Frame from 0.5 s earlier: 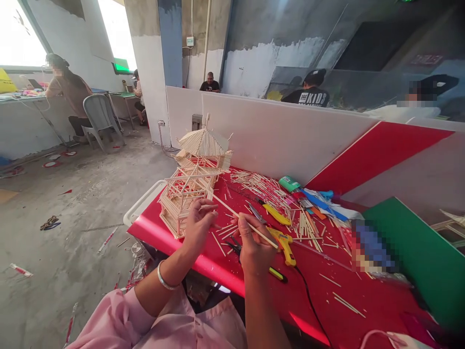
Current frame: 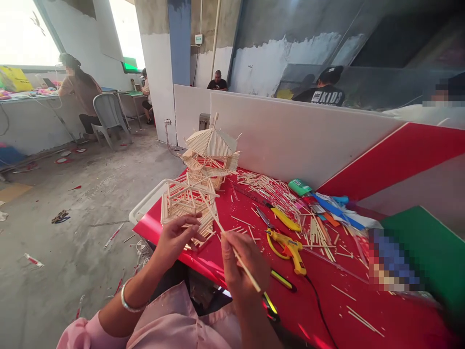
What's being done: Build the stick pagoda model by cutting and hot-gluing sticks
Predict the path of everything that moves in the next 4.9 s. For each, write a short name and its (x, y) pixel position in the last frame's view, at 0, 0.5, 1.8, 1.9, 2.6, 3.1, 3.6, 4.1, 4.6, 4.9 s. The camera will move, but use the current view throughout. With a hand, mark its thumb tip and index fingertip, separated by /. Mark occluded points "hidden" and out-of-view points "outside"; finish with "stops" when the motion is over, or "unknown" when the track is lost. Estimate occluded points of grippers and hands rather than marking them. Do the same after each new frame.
black and yellow cutting pliers: (273, 288) (273, 288) (273, 288) (273, 288) (273, 288) (258, 269) (276, 271) (261, 274) stops
long wooden stick: (230, 242) (202, 231) (202, 226) (202, 226) (203, 232) (241, 259) (238, 239) (244, 238) (249, 244) (249, 245)
left hand: (200, 227)/(199, 228) (196, 215)/(194, 230) (198, 212)/(188, 227) (198, 212)/(189, 225) (200, 215)/(196, 225) (244, 255)/(245, 257) (239, 244)/(236, 250) (244, 245)/(240, 254) (244, 253)/(245, 260) (247, 252)/(241, 265)
right hand: (225, 242)/(222, 234) (202, 239)/(196, 227) (202, 234)/(197, 224) (202, 234)/(197, 225) (204, 246)/(198, 231) (261, 291)/(272, 264) (283, 288)/(267, 293) (264, 295)/(253, 261) (263, 291)/(254, 262) (265, 294)/(253, 263)

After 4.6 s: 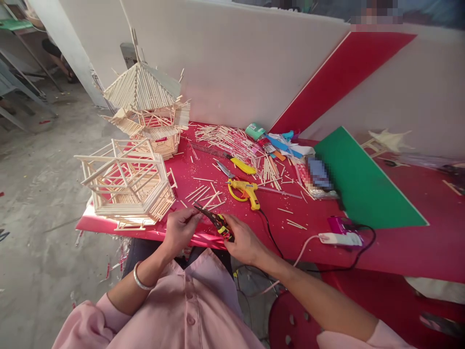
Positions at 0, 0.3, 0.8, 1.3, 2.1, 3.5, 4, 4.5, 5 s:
black and yellow cutting pliers: (221, 225) (221, 224) (227, 224) (230, 218) (230, 226) (202, 224) stops
long wooden stick: (206, 204) (206, 205) (201, 205) (205, 200) (206, 199) (110, 176) (110, 172) (109, 172) (118, 207)
left hand: (202, 214)/(204, 219) (204, 213)/(201, 226) (203, 211)/(201, 221) (203, 206)/(206, 209) (203, 200)/(204, 202) (106, 203)/(123, 194) (98, 201)/(126, 190) (106, 199)/(123, 193) (112, 223)/(126, 209)
right hand: (225, 237)/(216, 216) (227, 238)/(215, 217) (231, 237)/(220, 218) (238, 233)/(230, 220) (237, 235)/(237, 213) (111, 176)/(119, 174) (114, 171)/(122, 175) (113, 171)/(122, 175) (106, 194)/(115, 193)

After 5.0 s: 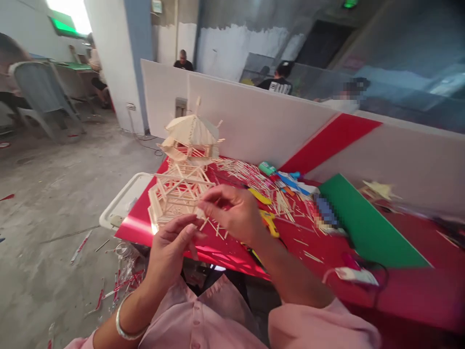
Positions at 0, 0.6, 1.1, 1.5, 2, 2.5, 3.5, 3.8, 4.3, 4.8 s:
yellow hot glue gun: (269, 222) (265, 218) (284, 208) (226, 170) (216, 168) (215, 168) (220, 173) (222, 176) (229, 184) (231, 188)
long wooden stick: (198, 213) (207, 224) (187, 206) (188, 201) (185, 201) (185, 200) (186, 203) (187, 204) (188, 206) (193, 209)
left hand: (195, 225)/(195, 218) (215, 227)/(210, 225) (193, 213)/(186, 217) (194, 211)/(188, 213) (192, 210)/(187, 212) (191, 210)/(187, 213) (192, 211)/(188, 216) (192, 211)/(189, 217) (194, 214)/(190, 219) (195, 216)/(191, 221)
right hand: (198, 202)/(198, 203) (268, 224)/(269, 221) (279, 219)/(278, 217) (223, 181)/(233, 173) (219, 178)/(225, 168) (219, 178)/(223, 169) (225, 183)/(227, 175) (227, 187)/(230, 178) (235, 194)/(237, 187) (237, 197)/(240, 189)

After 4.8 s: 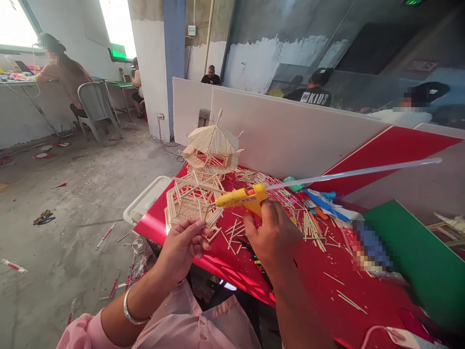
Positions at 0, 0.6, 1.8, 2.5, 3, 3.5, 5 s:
yellow hot glue gun: (246, 198) (305, 224) hidden (286, 239) stops
long wooden stick: (205, 214) (203, 217) (210, 211) (198, 189) (196, 189) (197, 189) (201, 188)
left hand: (206, 221)/(202, 225) (213, 230)/(206, 230) (215, 219)/(216, 224) (194, 217)/(197, 226) (194, 217)/(196, 225) (195, 217)/(197, 225) (213, 243)/(212, 252)
right hand: (252, 208)/(256, 201) (288, 236)/(311, 235) (212, 209)/(216, 217) (204, 196)/(214, 202) (200, 194)/(218, 198) (201, 194)/(215, 199) (234, 195)/(233, 195)

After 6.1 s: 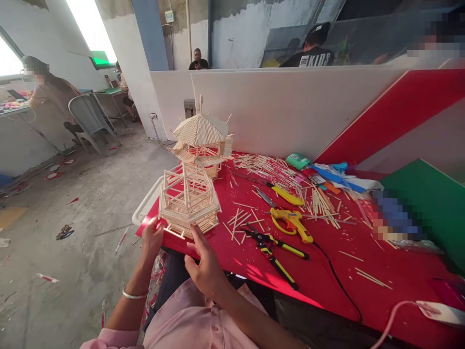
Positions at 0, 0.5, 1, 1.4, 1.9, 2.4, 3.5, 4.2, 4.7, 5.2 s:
short wooden stick: hidden hidden hidden hidden hidden (243, 226) (241, 221) (239, 221) (249, 226) (274, 211)
left hand: (166, 224)/(169, 221) (163, 229)/(161, 220) (165, 228)/(163, 216) (146, 220)/(155, 196) (161, 250)/(176, 237) (230, 242)/(231, 245) (245, 232)/(240, 232) (245, 235)/(239, 234) (254, 243)/(248, 257) (236, 252)/(240, 243)
right hand: (188, 258)/(189, 223) (205, 254)/(197, 238) (213, 230)/(214, 208) (214, 232)/(215, 213) (222, 242)/(220, 221) (252, 223)/(250, 225) (278, 242)/(284, 228) (269, 263)/(279, 244) (265, 252)/(266, 236) (275, 210)/(265, 209)

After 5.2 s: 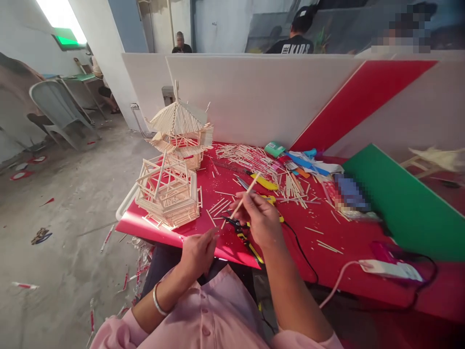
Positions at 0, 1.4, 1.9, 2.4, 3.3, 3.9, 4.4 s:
short wooden stick: (246, 195) (173, 174) (176, 175) (174, 176) (176, 175) (180, 176) (180, 176)
left hand: (215, 236)/(219, 228) (159, 205)/(160, 206) (163, 204)/(162, 205) (159, 203)/(159, 204) (159, 168)/(170, 176) (159, 171)/(172, 180) (160, 166)/(174, 173)
right hand: (245, 194)/(239, 194) (184, 179)/(185, 183) (185, 180)/(185, 184) (183, 181)/(184, 187) (185, 183)/(187, 190) (187, 187)/(186, 189) (187, 186)/(188, 190)

